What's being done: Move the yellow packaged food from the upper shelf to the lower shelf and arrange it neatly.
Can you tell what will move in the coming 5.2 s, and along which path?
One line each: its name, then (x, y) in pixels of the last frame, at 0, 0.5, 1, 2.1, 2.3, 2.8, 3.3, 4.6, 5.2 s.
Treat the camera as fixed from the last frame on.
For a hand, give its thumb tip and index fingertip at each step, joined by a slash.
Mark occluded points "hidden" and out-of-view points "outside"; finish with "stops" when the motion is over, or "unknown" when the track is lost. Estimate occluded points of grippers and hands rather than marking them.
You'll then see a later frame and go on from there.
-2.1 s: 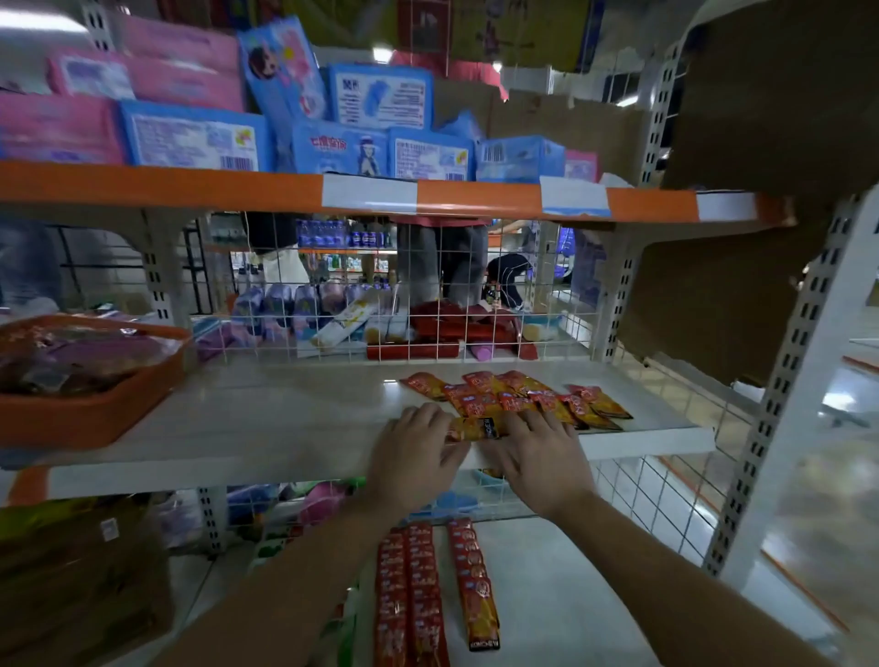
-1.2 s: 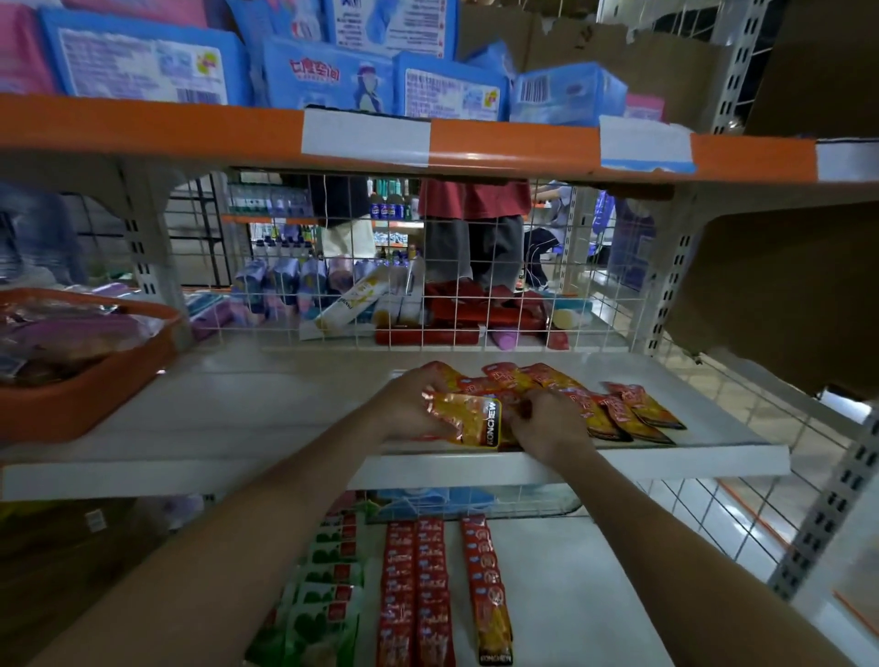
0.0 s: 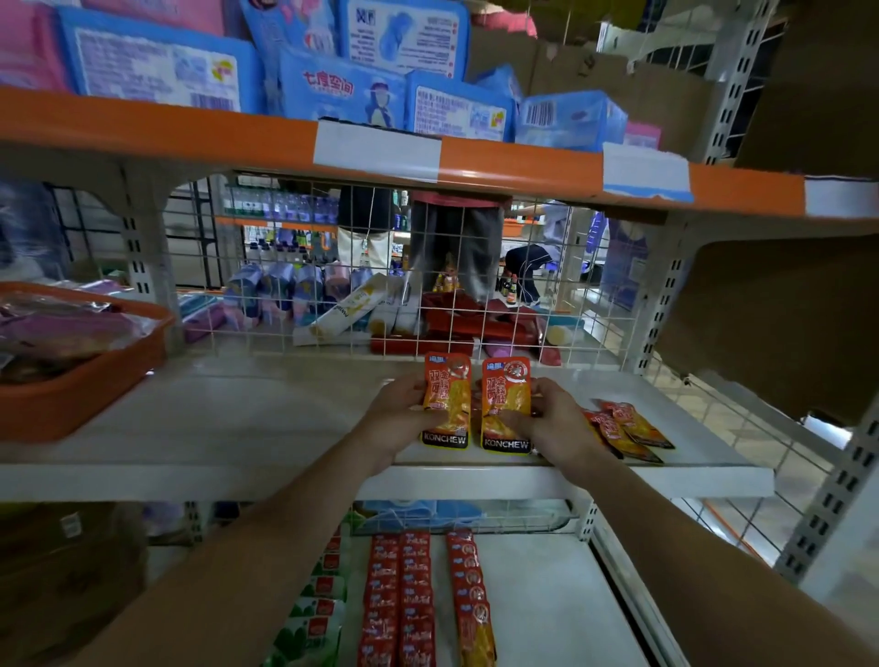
yellow-red Konchew snack packet: (446, 400) (456, 419) (494, 484) (468, 596) (471, 595) (475, 643) (479, 654) (477, 627) (477, 627)
yellow-red Konchew snack packet: (505, 403) (514, 432) (581, 501) (517, 601) (512, 594) (509, 625) (517, 641) outside (483, 660)
left hand: (448, 418)/(447, 383) (450, 437)/(456, 403) (485, 502)/(492, 467) (460, 607)/(461, 578) (464, 604)/(460, 564) (469, 657)/(472, 605) (475, 666)/(476, 613) (459, 652)/(456, 603) (460, 597)/(457, 568)
right hand: (501, 418)/(512, 395) (508, 447)/(519, 421) (562, 514)/(572, 490) (527, 622)/(522, 601) (515, 610)/(515, 591) (506, 637)/(511, 621) (517, 654)/(520, 639) outside/(496, 651) (495, 620)/(513, 586)

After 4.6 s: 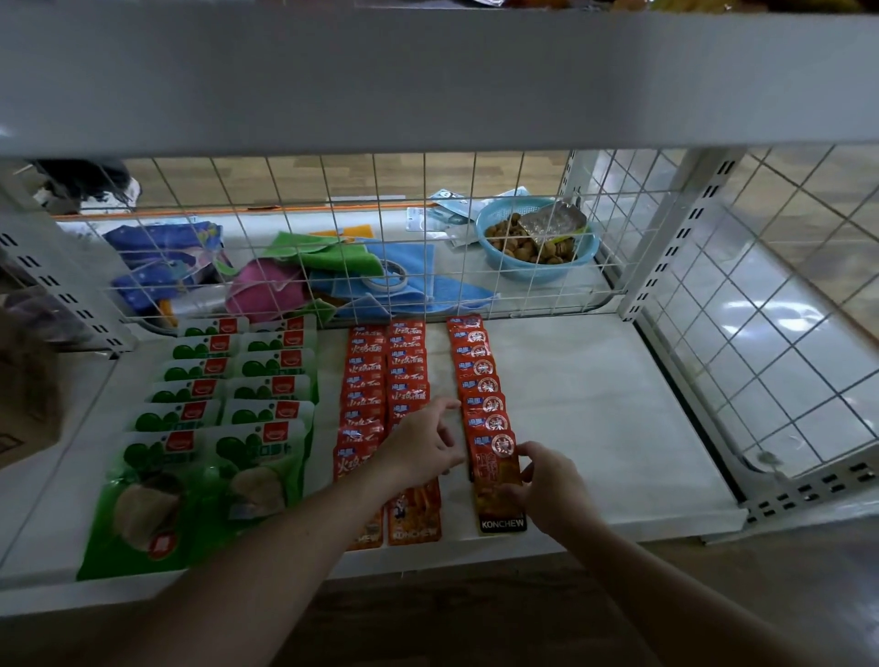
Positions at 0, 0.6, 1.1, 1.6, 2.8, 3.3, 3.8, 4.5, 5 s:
yellow-red Konchew snack packet: (679, 1) (679, 1) (679, 1) (679, 1) outside outside outside outside outside
left hand: (465, 453)/(460, 398) (463, 394)/(458, 358) (496, 357)/(486, 277) (642, 359)/(580, 208) outside outside outside outside outside
right hand: (499, 482)/(512, 447) (515, 419)/(543, 376) (535, 360)/(573, 287) (770, 314)/(781, 224) outside outside outside outside unknown

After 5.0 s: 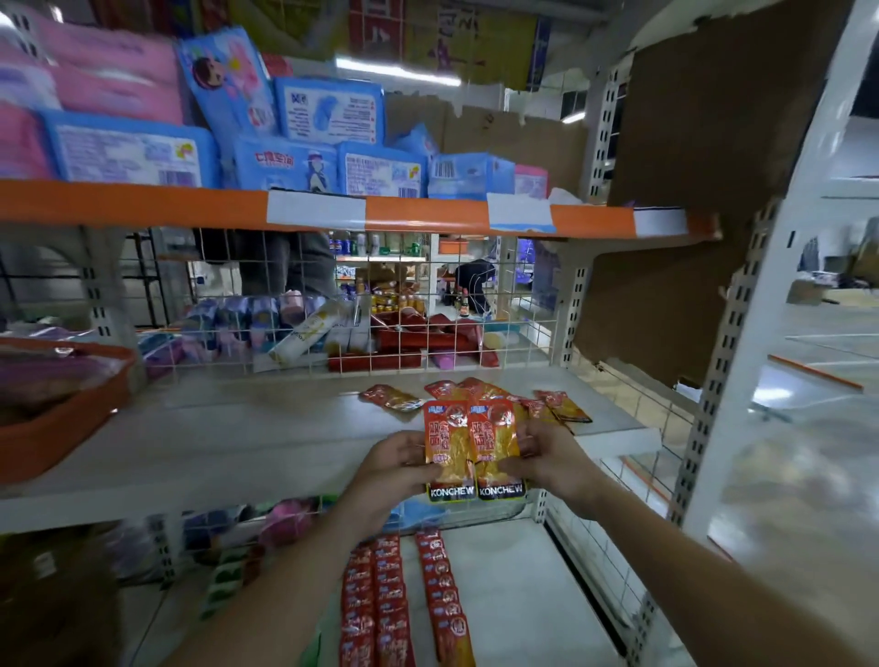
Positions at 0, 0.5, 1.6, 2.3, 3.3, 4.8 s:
yellow-red Konchew snack packet: (448, 450) (466, 557) (451, 559) (464, 549) (463, 545) (455, 528)
yellow-red Konchew snack packet: (496, 448) (514, 550) (480, 552) (492, 553) (505, 563) (460, 555)
left hand: (441, 473)/(438, 446) (464, 585)/(455, 552) (451, 576)/(447, 539) (470, 564)/(462, 526) (466, 554)/(455, 522) (438, 559)/(429, 533)
right hand: (498, 473)/(508, 461) (521, 575)/(518, 544) (485, 564)/(485, 550) (494, 561)/(496, 549) (507, 575)/(510, 560) (471, 551)/(482, 537)

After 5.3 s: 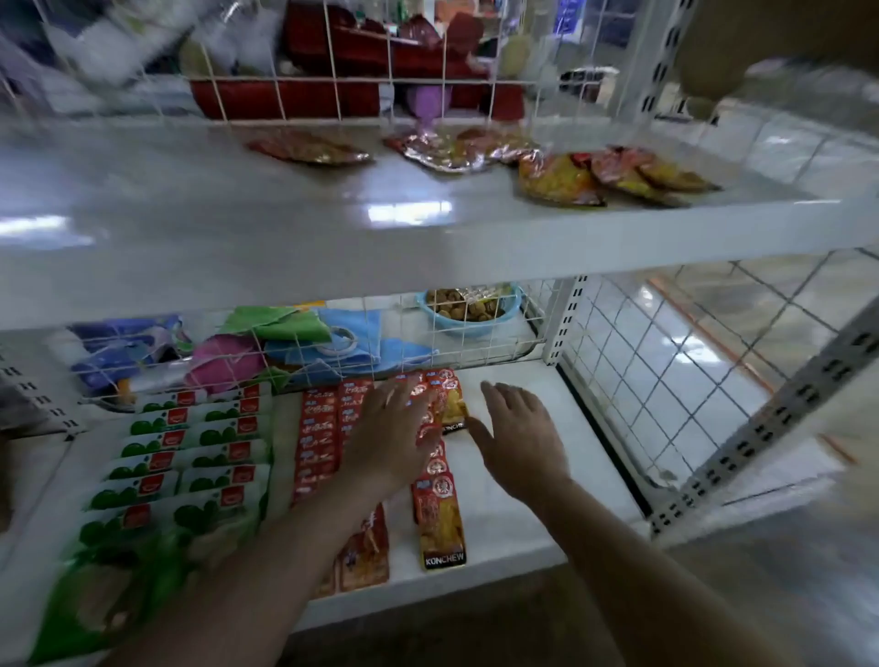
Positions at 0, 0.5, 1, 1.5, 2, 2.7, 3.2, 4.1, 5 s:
yellow-red Konchew snack packet: (559, 180) (559, 180) (559, 180) (559, 180) (551, 166) (401, 117) (383, 88) (392, 318) (428, 458)
yellow-red Konchew snack packet: (629, 177) (629, 177) (629, 177) (618, 169) (608, 162) (595, 157) (484, 98) (548, 310) (494, 454)
left hand: (441, 422)/(434, 381) (445, 451)/(437, 379) (481, 388)/(456, 303) (526, 177)/(499, 147) (589, 164)/(505, 179) (394, 162)/(393, 99) (379, 135)/(381, 74) (371, 365)/(372, 293) (418, 480)/(409, 431)
right hand: (467, 414)/(485, 378) (472, 438)/(502, 377) (539, 346)/(574, 264) (589, 166)/(607, 141) (619, 173)/(623, 147) (582, 176)/(627, 113) (467, 136)/(497, 74) (550, 357)/(558, 289) (500, 474)/(502, 446)

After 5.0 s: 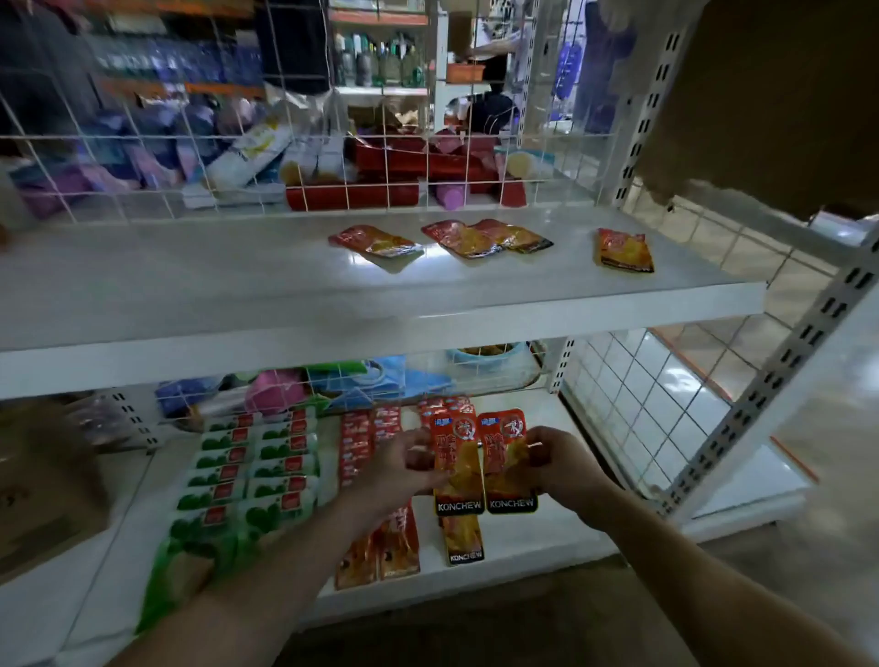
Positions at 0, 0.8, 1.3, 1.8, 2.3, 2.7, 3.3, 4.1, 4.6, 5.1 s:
yellow-red Konchew snack packet: (457, 463) (452, 443) (473, 436) (474, 437) (475, 439) (472, 439) (467, 420) (467, 420) hidden hidden
yellow-red Konchew snack packet: (507, 461) (484, 430) (509, 441) (525, 449) (524, 450) (508, 449) (475, 450) stops
left hand: (452, 478)/(443, 443) (449, 454)/(447, 402) (467, 446)/(466, 403) (470, 439)/(464, 400) (478, 440)/(460, 403) (472, 439)/(456, 401) (449, 426)/(434, 396) (458, 430)/(451, 404) (477, 427)/(466, 385) (482, 424)/(466, 366)
right hand: (511, 475)/(512, 454) (486, 439)/(487, 422) (513, 452)/(514, 437) (527, 459)/(529, 442) (529, 460)/(529, 443) (510, 458)/(514, 444) (477, 453)/(481, 434) (496, 433)/(512, 407) (497, 443)/(512, 398) (511, 406)/(529, 387)

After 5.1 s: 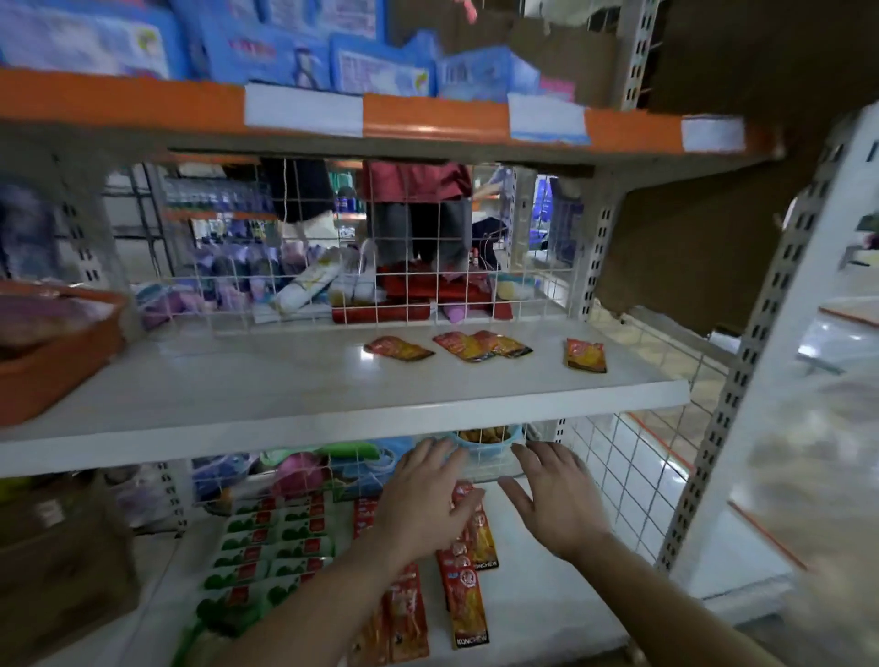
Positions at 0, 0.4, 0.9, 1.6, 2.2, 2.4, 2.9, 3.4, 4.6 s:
yellow-red Konchew snack packet: (398, 349) (398, 349) (403, 346) (415, 359) (415, 360) (415, 358) (414, 357) (430, 355) (485, 511)
yellow-red Konchew snack packet: (463, 347) (463, 347) (454, 340) (454, 346) (456, 353) (456, 357) (466, 363) (479, 353) (538, 511)
left hand: (481, 484)/(469, 442) (483, 429)/(473, 395) (424, 358)/(412, 343) (410, 342)/(391, 353) (407, 362)/(405, 338) (406, 368)/(407, 348) (407, 367)/(404, 340) (420, 367)/(418, 340) (477, 536)/(465, 469)
right hand: (503, 471)/(518, 459) (490, 412)/(505, 393) (454, 345)/(462, 341) (444, 351)/(460, 362) (453, 349)/(463, 362) (452, 351)/(467, 358) (451, 362)/(458, 347) (477, 362)/(485, 340) (540, 528)/(545, 504)

